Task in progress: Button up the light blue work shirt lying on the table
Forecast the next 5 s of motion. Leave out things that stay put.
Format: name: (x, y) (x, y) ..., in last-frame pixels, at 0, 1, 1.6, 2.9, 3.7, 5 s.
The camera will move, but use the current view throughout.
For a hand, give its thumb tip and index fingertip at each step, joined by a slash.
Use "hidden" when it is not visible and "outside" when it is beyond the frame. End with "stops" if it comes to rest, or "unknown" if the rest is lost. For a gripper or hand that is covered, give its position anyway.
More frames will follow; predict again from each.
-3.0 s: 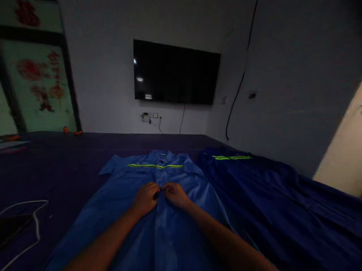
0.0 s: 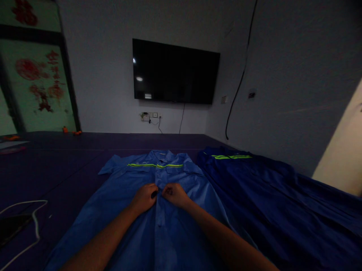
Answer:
left hand: (155, 196)/(158, 197) (155, 196)/(161, 198) (155, 199)/(160, 198) (156, 234)/(153, 232) (156, 232)/(156, 231) (156, 229)/(156, 230)
right hand: (164, 196)/(162, 196) (162, 193)/(160, 198) (165, 195)/(160, 197) (155, 239)/(169, 236) (159, 237)/(167, 236) (169, 228)/(165, 230)

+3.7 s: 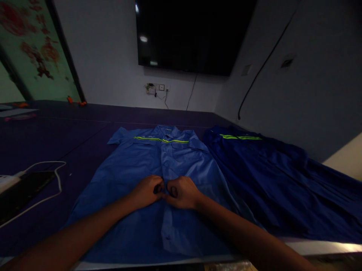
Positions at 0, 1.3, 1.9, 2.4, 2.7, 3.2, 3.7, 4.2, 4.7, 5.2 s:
right hand: (164, 198)/(171, 197) (173, 192)/(170, 193) (170, 194)/(168, 193) (168, 194)/(167, 193) (168, 194)/(167, 194) (167, 196)/(167, 194) (167, 196)/(167, 194) (167, 197)/(167, 195) (164, 195)/(167, 194) (165, 193)/(166, 193)

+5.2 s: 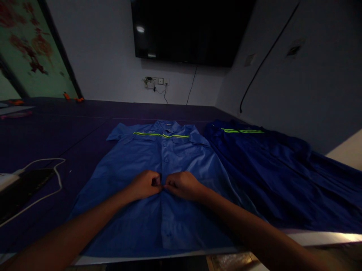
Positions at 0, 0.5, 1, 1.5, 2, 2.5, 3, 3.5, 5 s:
left hand: (159, 188)/(157, 190) (160, 188)/(158, 190) (162, 188)/(160, 191) (162, 190)/(160, 190) (162, 184)/(156, 189) (157, 193)/(159, 200) (163, 236)/(167, 236) (163, 229)/(164, 236) (156, 230)/(157, 237)
right hand: (166, 188)/(167, 188) (168, 186)/(168, 185) (168, 184)/(168, 185) (168, 183)/(171, 189) (167, 184)/(168, 186) (169, 192)/(168, 188) (176, 225)/(178, 236) (176, 225)/(171, 241) (171, 233)/(168, 233)

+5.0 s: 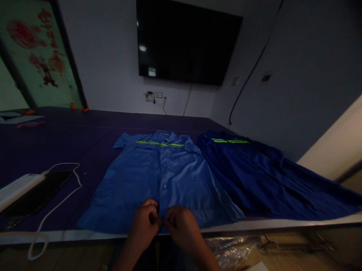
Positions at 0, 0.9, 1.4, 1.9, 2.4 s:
left hand: (156, 219)/(157, 223) (159, 218)/(159, 225) (159, 217)/(159, 215) (151, 130)/(149, 125) (138, 139)/(139, 138)
right hand: (168, 223)/(166, 223) (166, 217)/(168, 222) (165, 218)/(168, 221) (184, 152)/(183, 155) (189, 141)/(192, 141)

